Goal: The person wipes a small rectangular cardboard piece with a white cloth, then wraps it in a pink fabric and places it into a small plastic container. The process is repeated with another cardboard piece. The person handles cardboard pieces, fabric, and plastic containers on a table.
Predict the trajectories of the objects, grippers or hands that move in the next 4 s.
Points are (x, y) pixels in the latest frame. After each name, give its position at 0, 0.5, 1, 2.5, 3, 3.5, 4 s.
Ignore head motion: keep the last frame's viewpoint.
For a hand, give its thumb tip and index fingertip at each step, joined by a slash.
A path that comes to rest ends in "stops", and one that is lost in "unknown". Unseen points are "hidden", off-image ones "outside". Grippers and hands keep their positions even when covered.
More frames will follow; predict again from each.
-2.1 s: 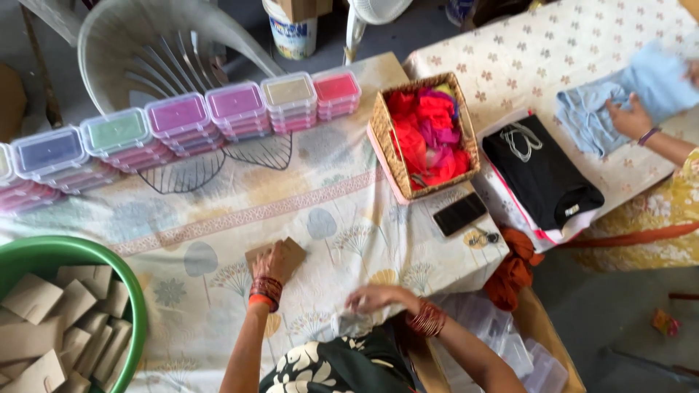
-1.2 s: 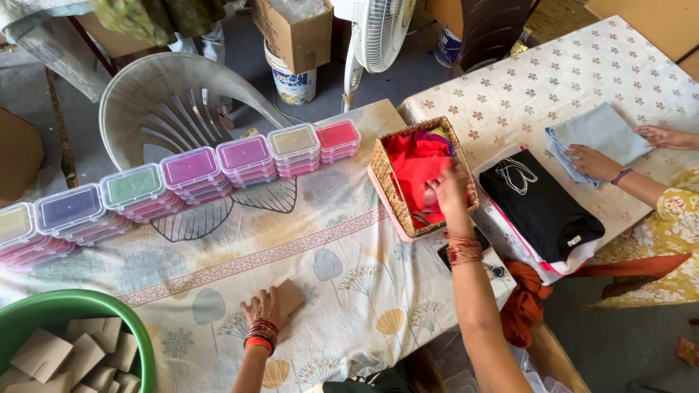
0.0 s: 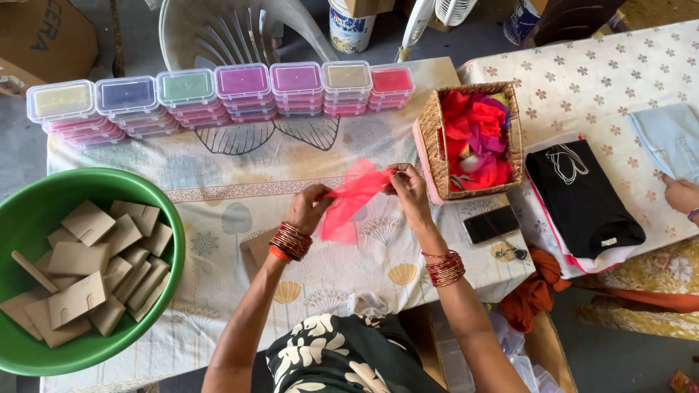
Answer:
pink sheer fabric: (352, 199) (358, 197) (324, 191) (335, 186) (324, 171) stops
small brown cardboard piece: (262, 247) (262, 247) (262, 247) (262, 247) (262, 247) (288, 228) (345, 210)
left hand: (331, 199)/(332, 193) (333, 172)/(336, 172) (330, 145)/(330, 145) (310, 267)/(314, 260) (307, 255)/(299, 248) (286, 246)/(278, 216) (341, 227)/(331, 222)
right hand: (390, 174)/(388, 171) (393, 186)/(392, 169) (361, 253)/(360, 254) (386, 246)/(391, 234) (385, 232)/(390, 219) (350, 245)/(349, 234) (353, 218)/(353, 202)

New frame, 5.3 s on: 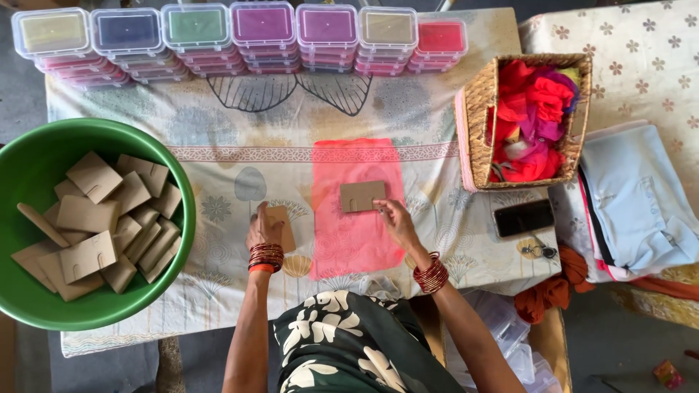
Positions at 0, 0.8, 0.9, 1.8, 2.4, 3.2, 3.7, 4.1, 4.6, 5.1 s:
pink sheer fabric: (356, 213) (356, 213) (356, 213) (356, 213) (356, 213) (356, 213) (356, 213) (356, 213) (356, 213) (367, 173)
small brown cardboard piece: (277, 229) (356, 219) (358, 218) (365, 195) (363, 199) stops
left hand: (282, 223)/(264, 202) (353, 214)/(365, 221) (357, 215)/(371, 228) (341, 211)/(341, 179) (349, 216)/(353, 182) (347, 216)/(352, 184) (346, 216)/(351, 186) (350, 219)/(352, 184) (330, 154)/(341, 129) (336, 178)/(338, 177)
right hand: (379, 213)/(374, 203) (355, 243)/(371, 202) (357, 241)/(370, 202) (372, 216)/(376, 178) (373, 215)/(370, 180) (386, 215)/(379, 180) (384, 218)/(379, 183) (382, 217)/(377, 177) (381, 150)/(382, 120) (389, 175)/(391, 169)

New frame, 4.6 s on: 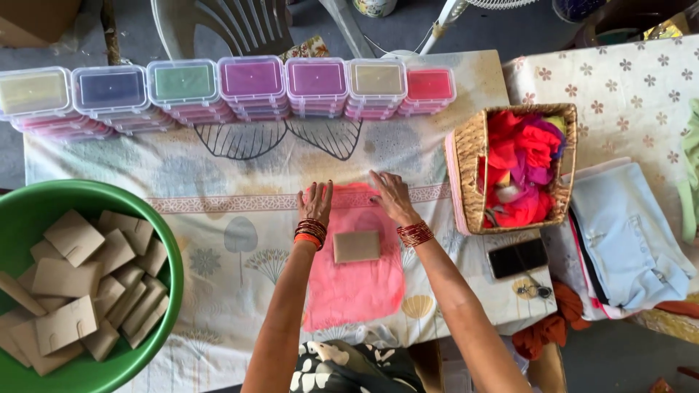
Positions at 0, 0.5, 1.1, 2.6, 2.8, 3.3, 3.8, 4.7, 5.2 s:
pink sheer fabric: (354, 264) (354, 278) (350, 308) (357, 335) (354, 341) (357, 335) (356, 355) (355, 336) (358, 344)
left hand: (318, 205)/(329, 180) (325, 233)/(327, 232) (320, 292)/(321, 289) (345, 281)/(348, 268) (341, 288)/(346, 280) (353, 292)/(348, 273) (347, 305)/(341, 280) (350, 313)/(347, 285) (351, 307)/(341, 267)
right hand: (370, 199)/(370, 170) (380, 229)/(382, 222) (394, 277)/(387, 274) (370, 282)/(369, 268) (371, 295)/(366, 277) (372, 291)/(365, 271) (372, 301)/(373, 279) (374, 292)/(369, 288) (369, 316)/(366, 267)

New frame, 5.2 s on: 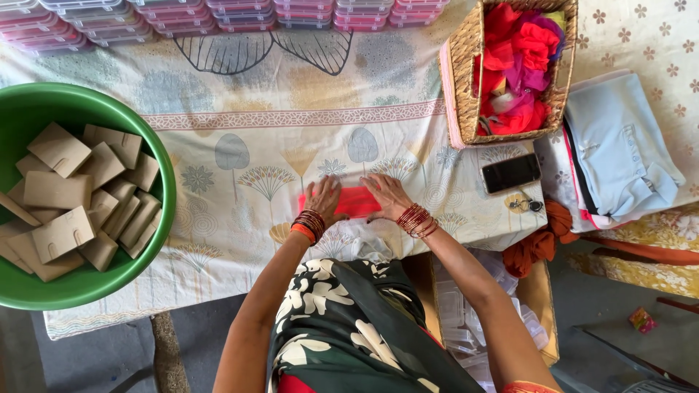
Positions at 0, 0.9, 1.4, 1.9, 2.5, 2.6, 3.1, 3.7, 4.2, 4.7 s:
pink sheer fabric: (353, 201) (350, 202) (338, 203) (333, 203) (341, 204) (340, 204) (349, 204) (351, 200) (350, 205) (347, 204)
left hand: (348, 217)/(337, 178) (343, 226)/(338, 189) (364, 230)/(375, 199) (361, 228)/(370, 209) (319, 216)/(313, 197) (315, 214)/(310, 202) (339, 203)/(334, 199) (343, 210)/(350, 206) (340, 213)/(351, 202) (361, 236)/(359, 202)
right hand: (365, 224)/(362, 177) (386, 206)/(372, 181) (383, 203)/(377, 189) (372, 197)/(372, 192) (368, 197)/(363, 195) (367, 198)/(363, 196) (368, 200)/(363, 197) (367, 203)/(360, 200) (358, 202)/(358, 198) (354, 198)/(352, 179)

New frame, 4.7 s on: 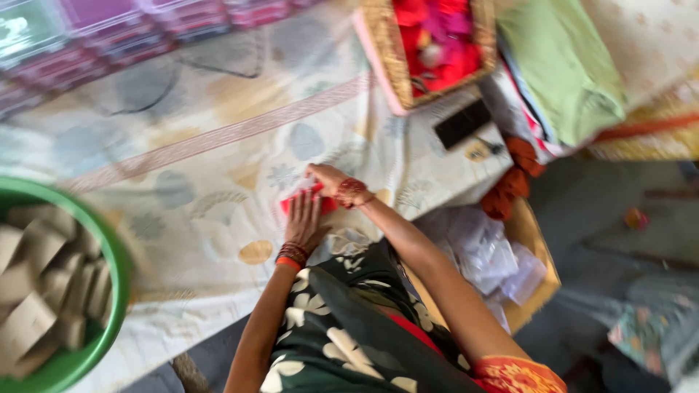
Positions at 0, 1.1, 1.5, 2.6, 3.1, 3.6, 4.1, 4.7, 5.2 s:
pink sheer fabric: (309, 201) (306, 200) (302, 203) (315, 213) (266, 240) (310, 204) (313, 220) (300, 222) (300, 223)
clear plastic lidded container: hidden (468, 229) (468, 224) (398, 153) (297, 195) (292, 196) (291, 208) (291, 207) (298, 215)
left hand: (333, 227)/(320, 195) (317, 219)/(308, 190) (313, 225)/(306, 194) (313, 220)/(311, 201) (268, 250)/(259, 236) (308, 214)/(313, 200) (310, 217)/(311, 208) (308, 216)/(307, 203) (275, 232)/(257, 222)
right hand: (315, 192)/(307, 174) (470, 231)/(479, 231) (457, 232)/(461, 233) (383, 198)/(382, 191) (331, 219)/(315, 217) (333, 229)/(316, 225) (327, 228)/(323, 216) (318, 218)/(310, 209) (318, 188)/(319, 173)

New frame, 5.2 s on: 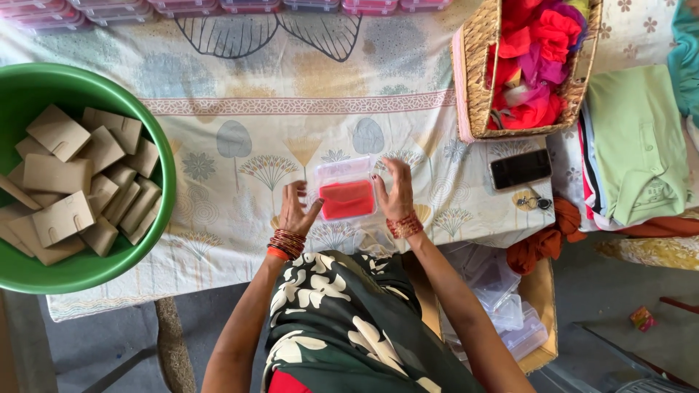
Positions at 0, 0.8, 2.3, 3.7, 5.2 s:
pink sheer fabric: (346, 200) (340, 200) (342, 193) outside outside
clear plastic lidded container: (346, 191) (341, 200) (341, 192) outside outside
white wiping cloth: (371, 242) (371, 242) (371, 242) hidden (392, 235)
right hand: (376, 172)/(381, 158) (361, 219)/(354, 210) (367, 200)/(360, 196) (454, 1)/outside (402, 224)/(402, 212)

